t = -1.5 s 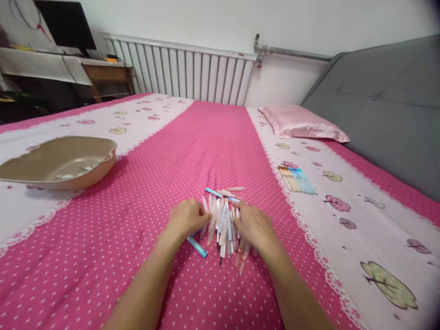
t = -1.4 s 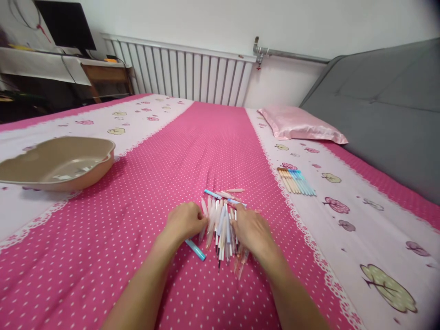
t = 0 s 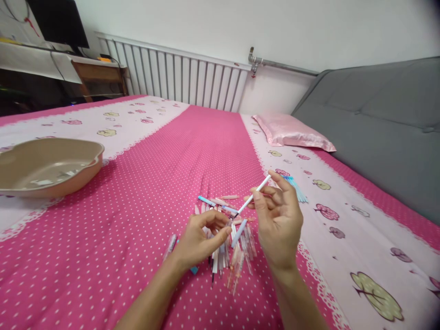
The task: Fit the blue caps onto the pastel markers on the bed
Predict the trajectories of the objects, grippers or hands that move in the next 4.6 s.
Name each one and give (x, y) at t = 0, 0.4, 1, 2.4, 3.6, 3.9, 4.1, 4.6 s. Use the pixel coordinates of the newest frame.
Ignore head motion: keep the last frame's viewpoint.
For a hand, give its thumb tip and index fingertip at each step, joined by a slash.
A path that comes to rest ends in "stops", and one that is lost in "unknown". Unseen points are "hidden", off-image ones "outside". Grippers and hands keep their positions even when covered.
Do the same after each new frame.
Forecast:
white pen refill: (252, 196) (241, 199) (216, 204) (190, 190) (193, 192) (197, 194) (196, 194) (193, 190)
translucent pen barrel: hidden hidden (212, 216) (189, 205) (195, 206) (195, 209) (194, 208) (191, 205)
turquoise blue pen cap: (195, 270) (195, 270) (195, 270) (180, 264) (244, 211) (242, 216) (239, 219) (229, 222)
left hand: (231, 228)/(230, 227) (230, 225)/(228, 224) (217, 213)/(218, 210) (194, 196)/(191, 194) (201, 198)/(194, 196) (203, 201)/(195, 198) (202, 200)/(194, 197) (196, 194)/(193, 195)
right hand: (258, 193)/(269, 171) (243, 199)/(252, 177) (228, 209)/(224, 183) (183, 272)/(182, 259) (247, 213)/(244, 199) (243, 216)/(242, 202) (240, 218)/(238, 205) (255, 214)/(252, 208)

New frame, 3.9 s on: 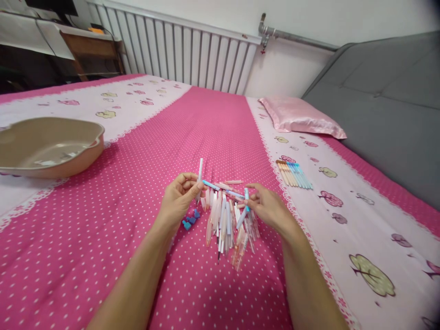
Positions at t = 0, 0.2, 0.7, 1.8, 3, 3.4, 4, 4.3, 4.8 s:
turquoise blue pen cap: (247, 198) (244, 201) (233, 206) stops
pale periwinkle pen cap: (242, 218) (242, 218) (242, 218) (242, 218) (242, 218) (242, 218) (242, 218) (239, 212) (235, 202)
left hand: (207, 183)/(198, 181) (206, 182)/(197, 179) (199, 176)/(197, 177) stops
right hand: (246, 200)/(245, 187) (242, 202)/(240, 189) (257, 198)/(254, 193) (241, 198)/(237, 190) (218, 245)/(204, 227) unknown

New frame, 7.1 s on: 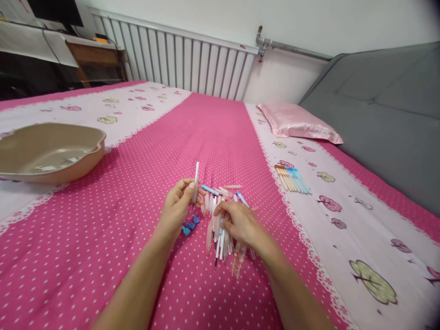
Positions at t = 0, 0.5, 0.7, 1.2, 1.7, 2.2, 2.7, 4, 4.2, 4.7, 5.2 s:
white pen refill: (196, 179) (196, 179) (196, 179) (196, 179) (197, 179) (197, 179) (197, 180) (197, 179) (198, 179) (214, 186) (220, 196)
translucent pen barrel: (195, 193) (195, 194) (195, 193) (195, 193) (195, 194) (195, 194) (195, 194) (195, 194) (195, 193) (207, 195) (211, 202)
turquoise blue pen cap: (235, 211) (235, 211) (235, 211) (235, 211) (235, 211) (235, 211) (235, 211) (232, 218) (232, 219) (238, 185) (251, 188)
pale periwinkle pen cap: hidden hidden (239, 216) (241, 218) (244, 219) hidden hidden hidden hidden (244, 232) (244, 232)
left hand: (199, 183)/(200, 185) (199, 182)/(200, 186) (199, 182)/(199, 186) (199, 183)/(199, 185) (199, 183)/(199, 186) (199, 183)/(199, 186) (200, 183)/(200, 186) (200, 183)/(200, 187) (200, 183)/(200, 186) (214, 194)/(213, 196) (220, 201)/(219, 202)
right hand: (227, 223)/(215, 216) (236, 210)/(228, 205) (247, 211)/(236, 207) (246, 219)/(231, 215) (251, 206)/(243, 203) (242, 214)/(233, 206) (241, 219)/(230, 204) (235, 230)/(232, 217) (232, 225)/(231, 218) (238, 187)/(231, 180) (241, 190)/(238, 188)

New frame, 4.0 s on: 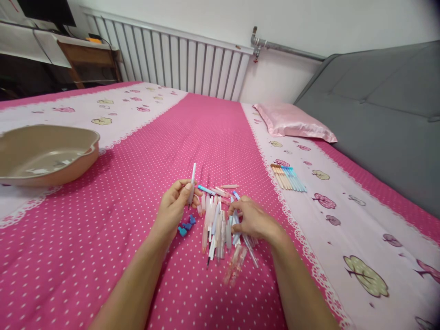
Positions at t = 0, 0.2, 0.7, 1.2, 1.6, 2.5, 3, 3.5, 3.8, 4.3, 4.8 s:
white pen refill: (192, 180) (193, 179) (210, 187) (215, 196) (217, 200) hidden hidden hidden hidden hidden hidden
translucent pen barrel: (190, 194) (191, 194) (203, 196) (207, 202) (208, 206) (211, 207) (213, 206) (215, 209) stops
turquoise blue pen cap: (227, 218) (227, 219) (232, 185) (244, 188) (241, 188) (230, 190) (227, 192) (226, 192) stops
left hand: (195, 184)/(196, 187) (196, 184)/(195, 187) (209, 194)/(209, 196) (215, 201)/(215, 202) (216, 204)/(216, 205) (218, 204)/(219, 206) (219, 204)/(220, 205) (222, 207)/(219, 214) (221, 204)/(227, 211) (224, 209)/(219, 213) (228, 219)/(218, 208)
right hand: (232, 230)/(229, 217) (228, 225)/(227, 218) (233, 187)/(226, 180) (236, 190)/(233, 188) (236, 190)/(236, 184) (225, 194)/(221, 195) (220, 198)/(215, 197) (218, 197)/(220, 202) (221, 195)/(215, 200) (218, 203)/(218, 210) (215, 202)/(218, 204)

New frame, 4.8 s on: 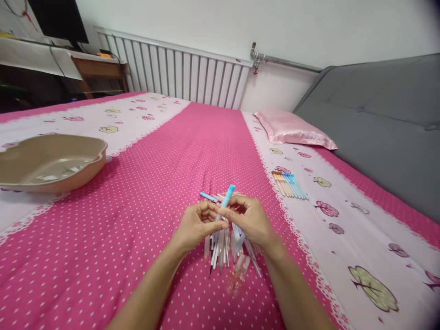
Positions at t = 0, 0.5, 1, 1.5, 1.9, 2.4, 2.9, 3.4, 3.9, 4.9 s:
white pen refill: hidden hidden hidden hidden hidden hidden hidden (217, 195) (191, 183) (189, 183)
translucent pen barrel: (218, 219) (223, 219) (223, 217) (226, 220) (225, 219) (225, 222) (225, 224) (215, 211) (194, 195) (192, 196)
turquoise blue pen cap: (227, 198) (233, 194) (232, 197) (235, 196) (233, 194) (233, 197) (242, 193) (253, 186) (243, 200) (233, 215)
left hand: (231, 226)/(222, 215) (228, 223)/(226, 227) (231, 224)/(223, 223) (232, 225)/(231, 226) (230, 224)/(231, 226) (232, 229)/(225, 230) (235, 233)/(220, 229) (224, 212)/(215, 213) (200, 191)/(196, 189) (197, 190)/(195, 189)
right hand: (218, 209)/(221, 211) (226, 208)/(225, 210) (219, 214)/(224, 199) (227, 207)/(225, 193) (226, 210)/(222, 189) (225, 214)/(222, 197) (229, 205)/(231, 193) (244, 191)/(246, 183) (238, 209)/(236, 202) (253, 224)/(250, 223)

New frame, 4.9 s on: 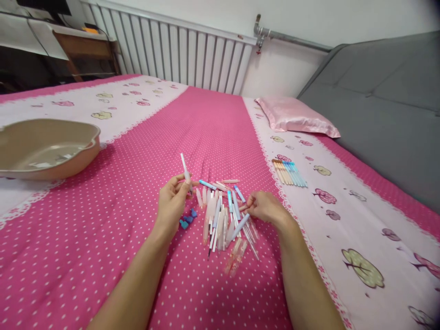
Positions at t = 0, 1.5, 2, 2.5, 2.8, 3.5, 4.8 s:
white pen refill: (186, 171) (191, 177) (191, 177) (193, 178) (200, 180) (249, 180) (246, 182)
translucent pen barrel: (189, 183) (193, 190) (193, 189) (195, 190) (200, 194) (209, 204) hidden
left hand: (193, 177)/(192, 176) (199, 184)/(199, 186) (197, 185)/(199, 187) (200, 187)/(201, 188) (207, 190)/(207, 191) (218, 207)/(216, 206) (224, 218)/(229, 217)
right hand: (250, 211)/(247, 210) (209, 201)/(206, 190) (210, 200)/(210, 190) (217, 196)/(216, 187) (221, 191)/(215, 188) (253, 167)/(249, 174) (251, 168)/(247, 174)

